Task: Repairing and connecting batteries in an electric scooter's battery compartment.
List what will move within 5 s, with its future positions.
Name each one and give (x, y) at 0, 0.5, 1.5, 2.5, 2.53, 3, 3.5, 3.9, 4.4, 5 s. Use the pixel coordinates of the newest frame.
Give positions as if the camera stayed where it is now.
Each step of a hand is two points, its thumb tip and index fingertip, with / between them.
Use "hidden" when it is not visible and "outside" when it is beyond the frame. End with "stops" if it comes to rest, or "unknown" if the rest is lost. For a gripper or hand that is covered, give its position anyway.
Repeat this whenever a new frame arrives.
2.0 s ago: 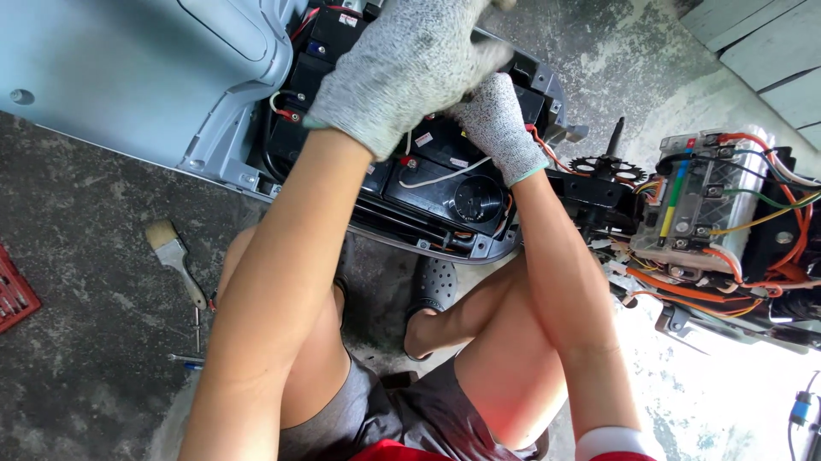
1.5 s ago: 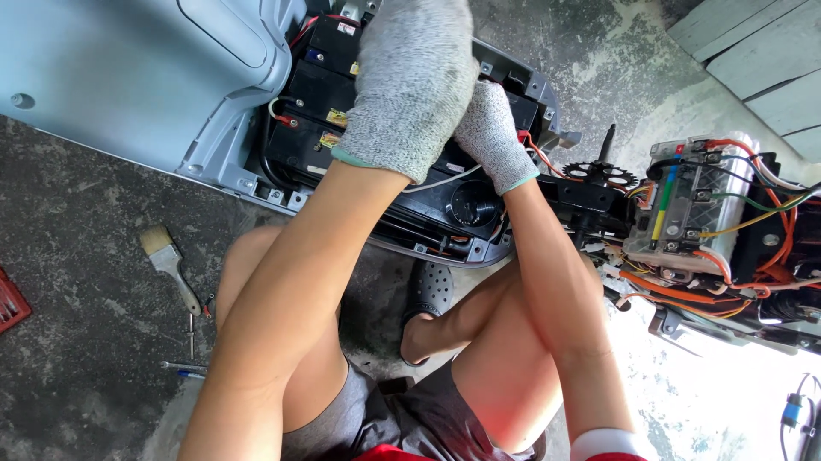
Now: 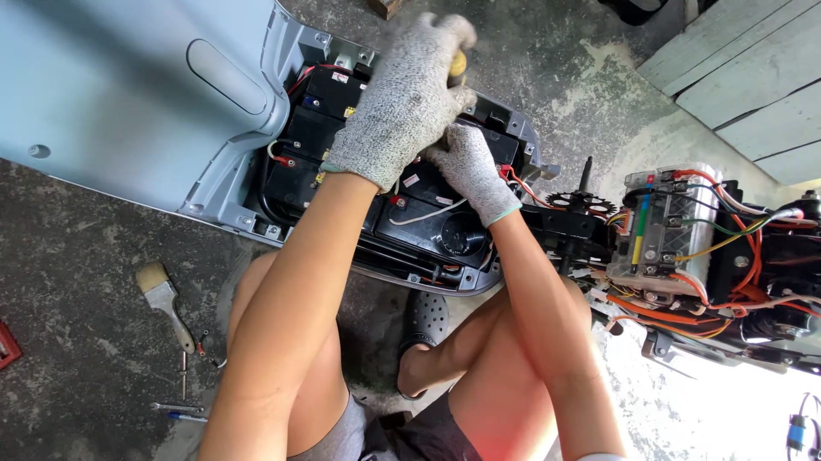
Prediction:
yellow and black screwdriver: (454, 72) (449, 98) (431, 105) (443, 106) (445, 102) (450, 100) (463, 96) (473, 93) (464, 99) (447, 102)
short white jumper wire: (396, 186) (396, 186) (396, 186) (396, 186) (396, 186) (396, 186) (396, 186) (396, 186) (398, 159) (400, 161)
left hand: (472, 93)/(459, 44) (487, 58)/(460, 46) (473, 63)/(434, 24) (413, 85)/(402, 82) (403, 100)/(391, 101) (395, 201)/(377, 188) (383, 192)/(378, 186) (363, 153)/(376, 154) (384, 151)/(401, 141) (384, 160)/(403, 147)
right hand: (422, 151)/(427, 138) (421, 141)/(419, 125) (410, 138)/(416, 115) (413, 142)/(420, 129) (413, 140)/(422, 129) (420, 130)/(427, 124) (433, 122)/(438, 118) (442, 116)/(446, 112) (437, 124)/(440, 114) (437, 118)/(440, 115)

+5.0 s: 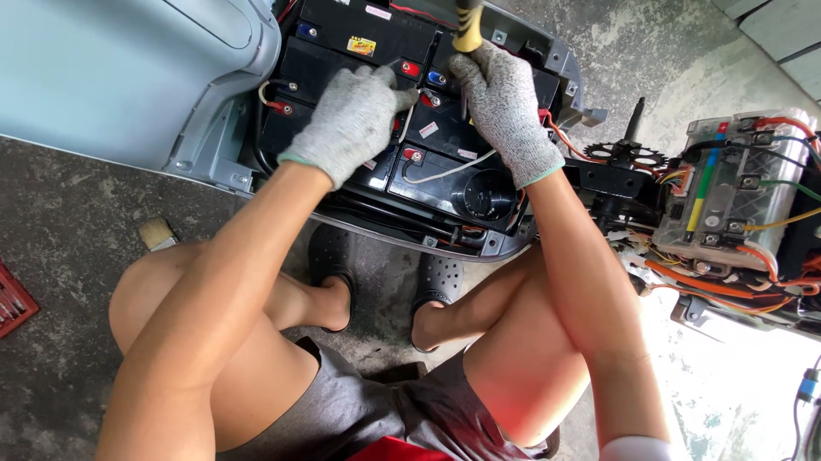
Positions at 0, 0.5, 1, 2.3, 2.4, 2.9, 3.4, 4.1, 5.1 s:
yellow and black screwdriver: (468, 38) (412, 52) (408, 48) (394, 60) (394, 60) (393, 60) (393, 60) (394, 64) (399, 64)
left hand: (390, 115)/(412, 98) (383, 140)/(383, 126) (391, 144)/(385, 131) (365, 130)/(378, 128) (360, 130)/(378, 124) (361, 152)/(384, 133) (365, 136)/(382, 138) (364, 135)/(383, 134) (391, 142)/(373, 134)
right hand: (455, 60)/(459, 57) (432, 75)/(432, 72) (428, 69)/(425, 66) (418, 81)/(416, 73) (418, 80)/(415, 71) (418, 81)/(415, 73) (418, 80)/(415, 71) (421, 83)/(419, 78) (425, 83)/(424, 91)

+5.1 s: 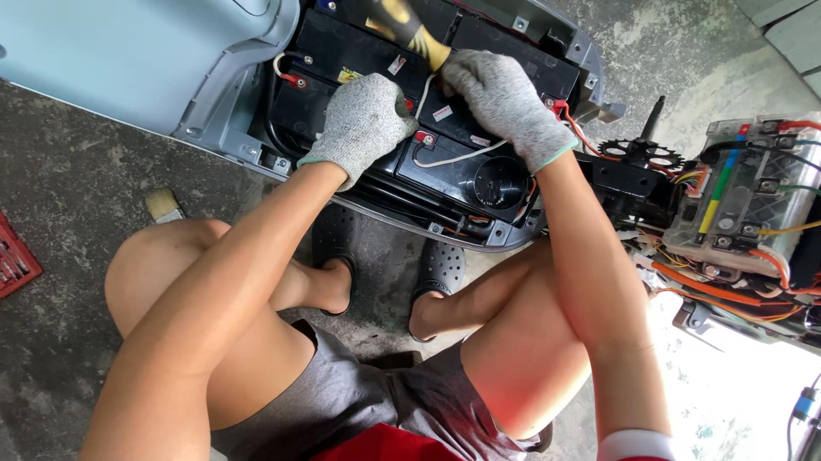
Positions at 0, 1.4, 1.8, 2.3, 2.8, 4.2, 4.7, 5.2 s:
yellow and black screwdriver: (428, 47) (542, 19) (511, 21) (505, 22) (497, 28) hidden (499, 43) (495, 44)
left hand: (414, 126)/(397, 117) (424, 124)/(407, 121) (425, 128)/(408, 121) (427, 130)/(409, 125) (426, 130)/(411, 125) (422, 126)/(410, 122) (429, 128)/(416, 123) (432, 128)/(416, 123)
right hand: (453, 67)/(450, 76) (510, 28)/(506, 15) (486, 43)/(486, 25) (482, 46)/(483, 29) (474, 51)/(478, 31) unknown

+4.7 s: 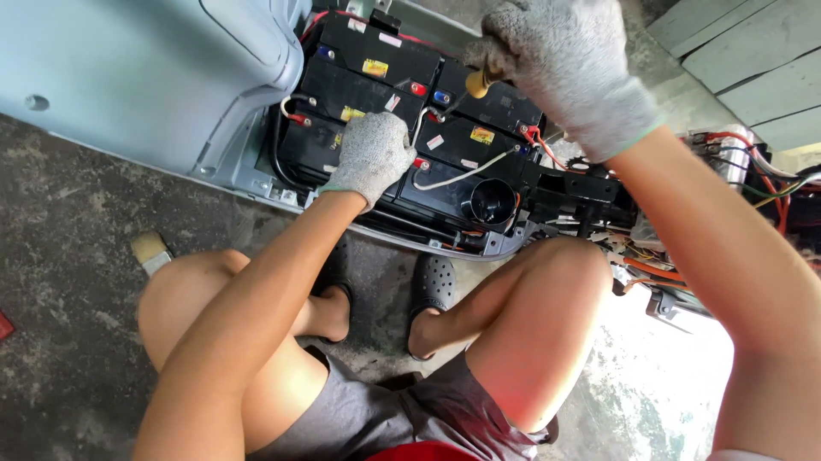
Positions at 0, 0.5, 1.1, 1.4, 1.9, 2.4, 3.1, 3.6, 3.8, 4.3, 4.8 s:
yellow and black screwdriver: (478, 83) (474, 84) (480, 88) (466, 95) (474, 97) (471, 97) (478, 92) (469, 95) (465, 95) (470, 95) (478, 86)
left hand: (412, 155)/(401, 152) (415, 155)/(400, 152) (415, 155)/(401, 152) (416, 157)/(401, 155) (416, 156)/(400, 153) (415, 156)/(400, 153) (411, 152)/(405, 154) (404, 117)/(418, 113) (407, 121)/(415, 125) (394, 99)/(394, 92) (389, 86)/(393, 71)
right hand: (474, 66)/(488, 38) (479, 72)/(489, 33) (483, 76)/(530, 33) (484, 107)/(477, 56) (491, 105)/(492, 37) (483, 111)/(484, 54) (480, 100)/(504, 60) (483, 110)/(503, 79) (482, 116)/(495, 75) (485, 100)/(495, 73) (485, 92)/(512, 71)

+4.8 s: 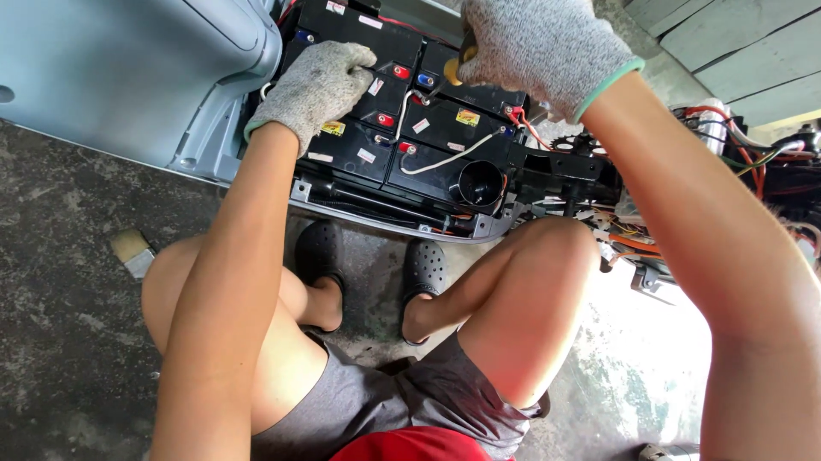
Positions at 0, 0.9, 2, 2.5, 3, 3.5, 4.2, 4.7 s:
yellow and black screwdriver: (455, 70) (344, 49) (253, 62) (282, 48) (297, 48) (328, 53) (370, 59) (381, 54)
left hand: (364, 73)/(367, 57) (379, 91)/(347, 6) (255, 90)/(200, 51) (279, 67)/(254, 54) (300, 61)/(278, 55) (311, 60)/(288, 57) (371, 94)/(335, 33) (385, 90)/(346, 21)

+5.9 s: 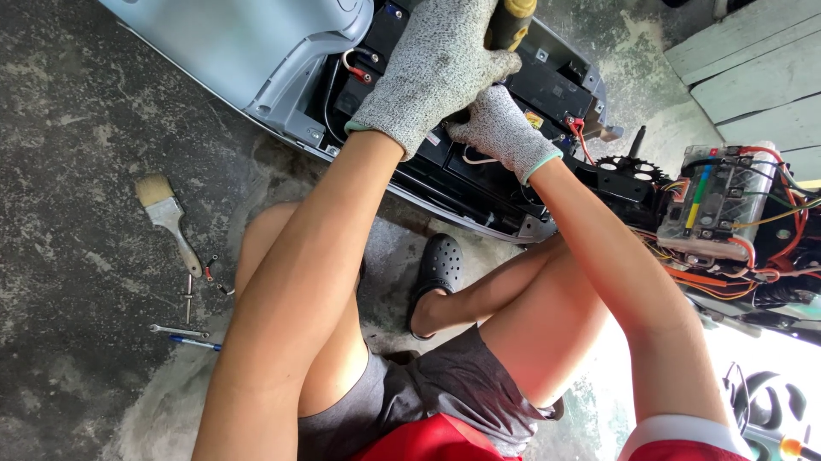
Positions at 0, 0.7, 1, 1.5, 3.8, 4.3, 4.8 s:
yellow and black screwdriver: (505, 38) (513, 50) (519, 51) (529, 48) hidden hidden (520, 1)
left hand: (513, 65)/outside (505, 63)/(515, 12) (514, 66)/(520, 20) (551, 63)/(530, 19) (503, 61)/(497, 23) (531, 33)/(490, 16) (514, 26)/(522, 3)
right hand: (449, 131)/(449, 97) (467, 132)/(460, 109) (479, 115)/(487, 96) (453, 129)/(471, 95) unknown

